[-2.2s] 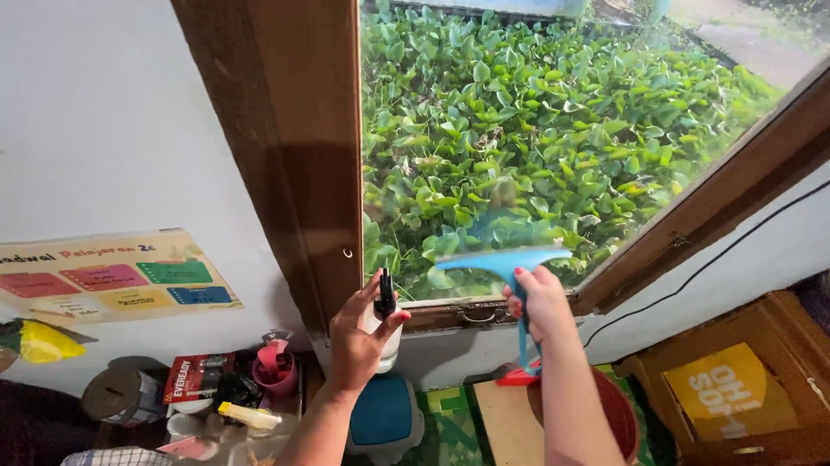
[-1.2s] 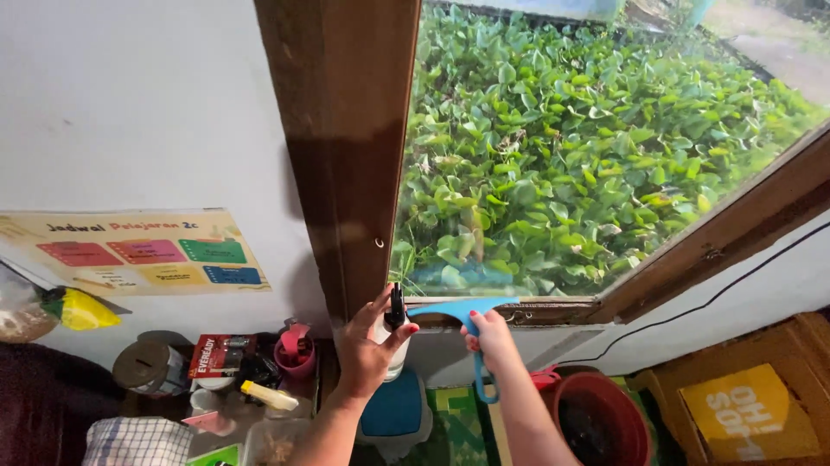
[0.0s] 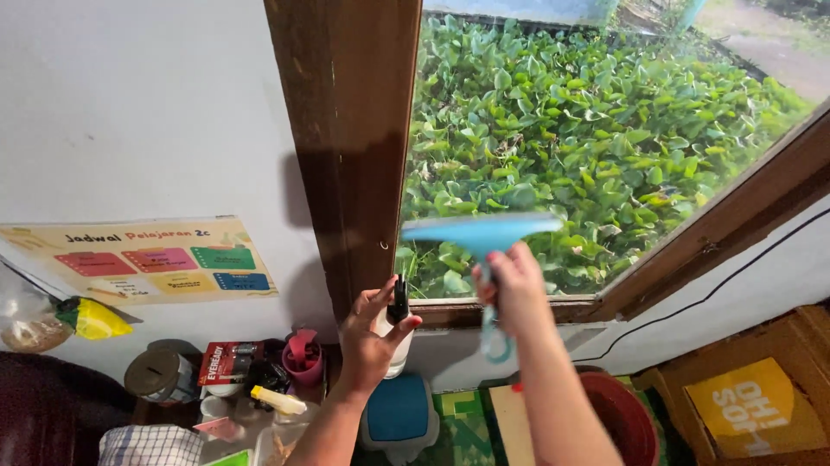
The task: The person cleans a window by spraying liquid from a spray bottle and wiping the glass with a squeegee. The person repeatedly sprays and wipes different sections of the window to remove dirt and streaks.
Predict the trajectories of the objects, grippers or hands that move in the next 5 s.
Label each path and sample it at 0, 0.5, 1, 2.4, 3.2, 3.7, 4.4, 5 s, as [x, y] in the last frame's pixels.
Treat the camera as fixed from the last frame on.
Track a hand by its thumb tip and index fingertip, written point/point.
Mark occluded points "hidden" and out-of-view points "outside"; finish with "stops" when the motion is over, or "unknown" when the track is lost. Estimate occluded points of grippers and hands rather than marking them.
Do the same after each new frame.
light blue squeegee: [484, 238] [498, 203] [474, 252] [497, 230] [496, 216] [518, 159] [480, 230] [476, 243]
left hand: [416, 321]/[393, 281] [416, 319]/[394, 276] [422, 321]/[397, 280] [413, 311]/[388, 269] [423, 312]/[397, 267] [428, 306]/[401, 262] [428, 308]/[398, 266] [433, 311]/[405, 269]
right hand: [492, 256]/[488, 263] [502, 223]/[510, 232] [478, 262]/[480, 264] [499, 249]/[505, 246] [468, 228]/[509, 197] [509, 166]/[495, 155] [463, 237]/[455, 225] [462, 251]/[451, 236]

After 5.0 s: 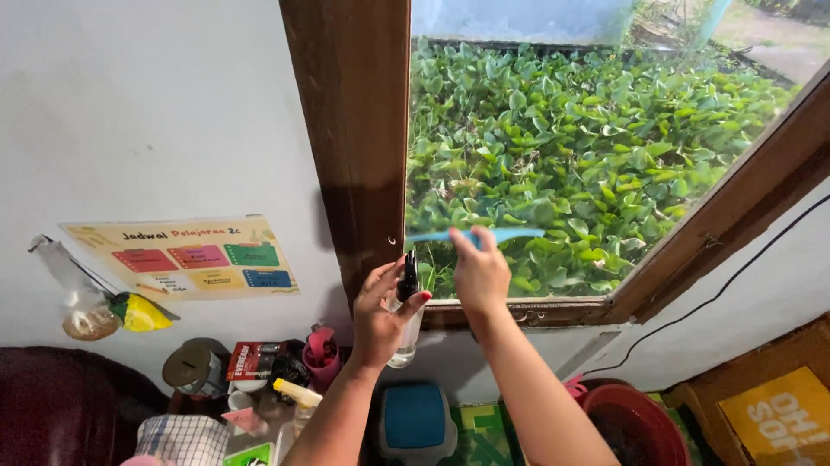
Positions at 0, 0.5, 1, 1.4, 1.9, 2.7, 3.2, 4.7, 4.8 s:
light blue squeegee: [475, 238] [504, 181] [512, 187] [475, 255] [495, 206] [488, 225] [501, 192] [495, 166] [480, 217]
clear spray bottle with black nozzle: [405, 318] [414, 325] [416, 322] [414, 325] [415, 319] [411, 302] [422, 295] [401, 311] [400, 317]
left hand: [432, 295]/[406, 258] [441, 300]/[416, 263] [443, 298]/[417, 261] [432, 302]/[414, 266] [434, 296]/[413, 260] [429, 281]/[411, 246] [440, 269]/[418, 237] [423, 282]/[398, 251] [420, 287]/[396, 257]
right hand: [462, 246]/[452, 233] [492, 197]/[483, 176] [496, 204]/[488, 185] [467, 273]/[456, 250] [483, 218]/[474, 202] [478, 242]/[470, 220] [493, 210]/[480, 185] [480, 177]/[469, 162] [466, 227]/[456, 214]

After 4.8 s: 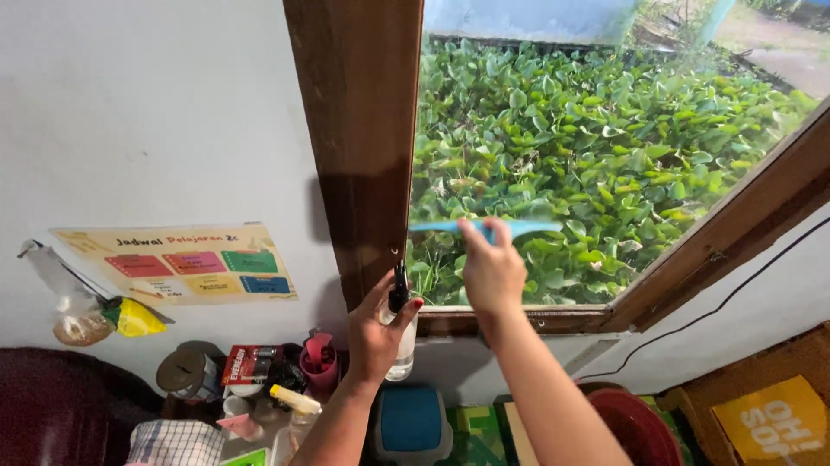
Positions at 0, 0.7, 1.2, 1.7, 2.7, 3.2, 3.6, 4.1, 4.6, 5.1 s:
light blue squeegee: [485, 229] [482, 262] [465, 288] [466, 301] [482, 294] [572, 219] [561, 197] [506, 285] [478, 281] [593, 185]
clear spray bottle with black nozzle: [401, 333] [397, 339] [396, 348] [390, 353] [404, 339] [425, 337] [445, 339] [435, 335] [418, 350] [459, 342]
left hand: [423, 301]/[398, 269] [421, 312]/[396, 277] [422, 317]/[398, 283] [417, 322]/[392, 288] [425, 316]/[410, 287] [456, 316]/[444, 281] [474, 319]/[464, 288] [460, 314]/[447, 281] [436, 320]/[419, 292] [489, 321]/[469, 287]
right hand: [471, 239]/[461, 226] [468, 273]/[461, 262] [455, 294]/[448, 283] [456, 309]/[449, 299] [474, 306]/[465, 288] [571, 238]/[570, 214] [559, 210]/[552, 191] [496, 293]/[484, 281] [473, 288]/[461, 271] [589, 197]/[581, 178]

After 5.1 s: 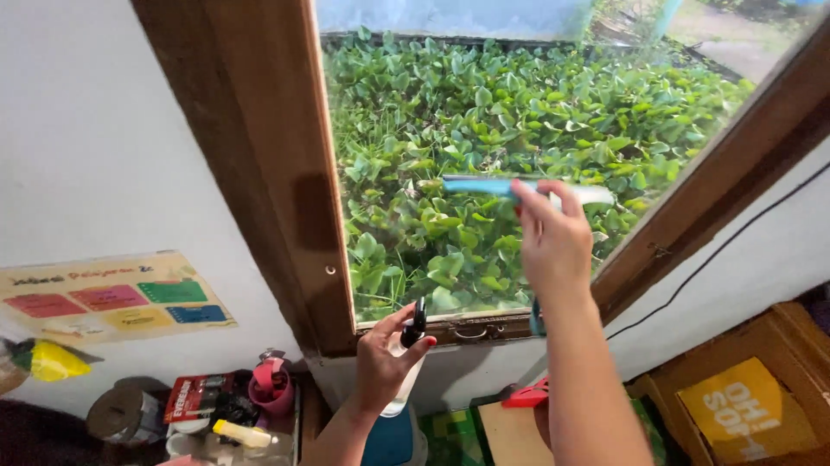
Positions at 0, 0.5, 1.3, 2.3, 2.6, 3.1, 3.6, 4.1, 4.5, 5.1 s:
light blue squeegee: [529, 193] [476, 328] [494, 313] [517, 296] [610, 185] [534, 291] [522, 314] [583, 244] [531, 326] [528, 326]
clear spray bottle with black nozzle: [403, 366] [434, 361] [458, 363] [457, 373] [474, 372] [476, 370] [481, 364] [505, 365] [508, 358] [486, 336]
left hand: [433, 341]/[414, 304] [460, 333]/[444, 301] [490, 343]/[479, 313] [489, 348]/[470, 313] [510, 348]/[488, 309] [508, 349]/[492, 314] [514, 347]/[499, 312] [535, 352]/[522, 319] [534, 344]/[522, 312] [511, 326]/[495, 290]
right hand: [526, 206]/[516, 186] [467, 336]/[459, 325] [486, 323]/[477, 307] [515, 312]/[506, 296] [606, 205]/[598, 182] [534, 300]/[520, 290] [512, 320]/[504, 315] [573, 262]/[562, 246] [520, 340]/[511, 326] [530, 340]/[528, 319]

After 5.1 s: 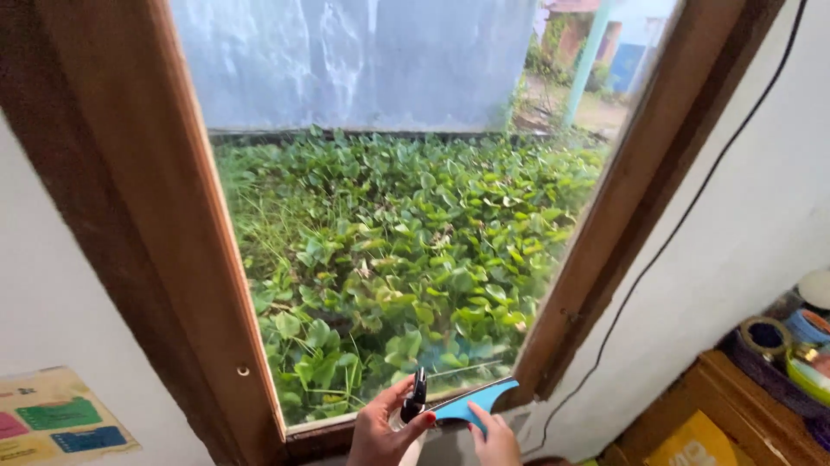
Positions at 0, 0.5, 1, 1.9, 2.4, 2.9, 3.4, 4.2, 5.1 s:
light blue squeegee: [471, 406] [465, 355] [572, 113] [547, 5] outside [512, 157] [443, 239] [408, 175] [375, 176]
clear spray bottle with black nozzle: [411, 426] [343, 336] [358, 363] [367, 368] [350, 397] [309, 386] [277, 372] [240, 395] [226, 362]
left hand: [433, 412]/[419, 374] [376, 332]/[350, 294] [407, 348]/[388, 302] [423, 349]/[392, 275] [400, 371]/[367, 308] [359, 364]/[321, 302] [325, 343]/[292, 282] [282, 358]/[255, 301] [271, 339]/[255, 298]
right hand: [474, 423]/[470, 399] [478, 384]/[474, 353] [578, 169]/[593, 115] [573, 41]/[560, 6] [642, 13]/outside [528, 167]/[518, 170] [460, 237]/[451, 216] [425, 188]/[417, 162] [506, 6]/outside

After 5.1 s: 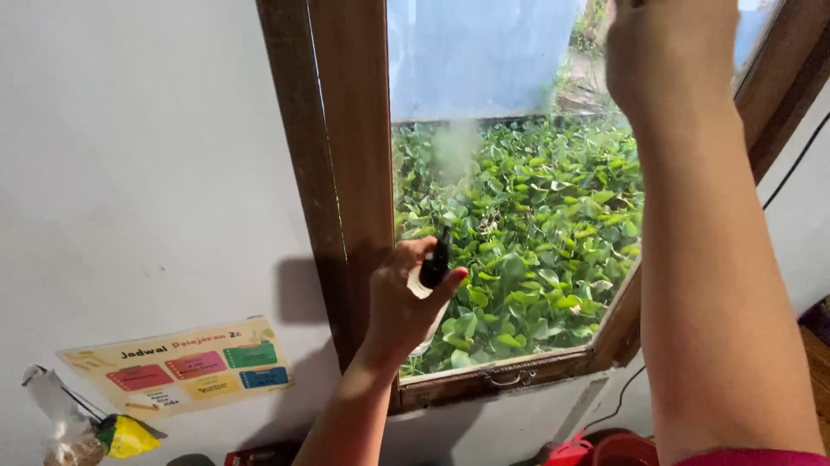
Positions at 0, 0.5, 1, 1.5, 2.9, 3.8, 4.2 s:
light blue squeegee: [514, 156] [501, 156] [497, 60] hidden [499, 111] [544, 9] [489, 165]
clear spray bottle with black nozzle: [427, 293] [412, 310] [404, 307] [407, 295] [382, 196] stops
left hand: [461, 275]/[439, 249] [441, 284]/[416, 250] [435, 288]/[409, 252] [433, 263]/[414, 227] [413, 151]/[401, 126] [405, 159]/[394, 140] [405, 166]/[395, 145]
right hand: [648, 18]/outside [520, 179]/[496, 140] [533, 82]/[513, 72] [547, 35]/[538, 25] [514, 116]/[504, 102] [549, 35]/[545, 10] [507, 154]/[504, 161]

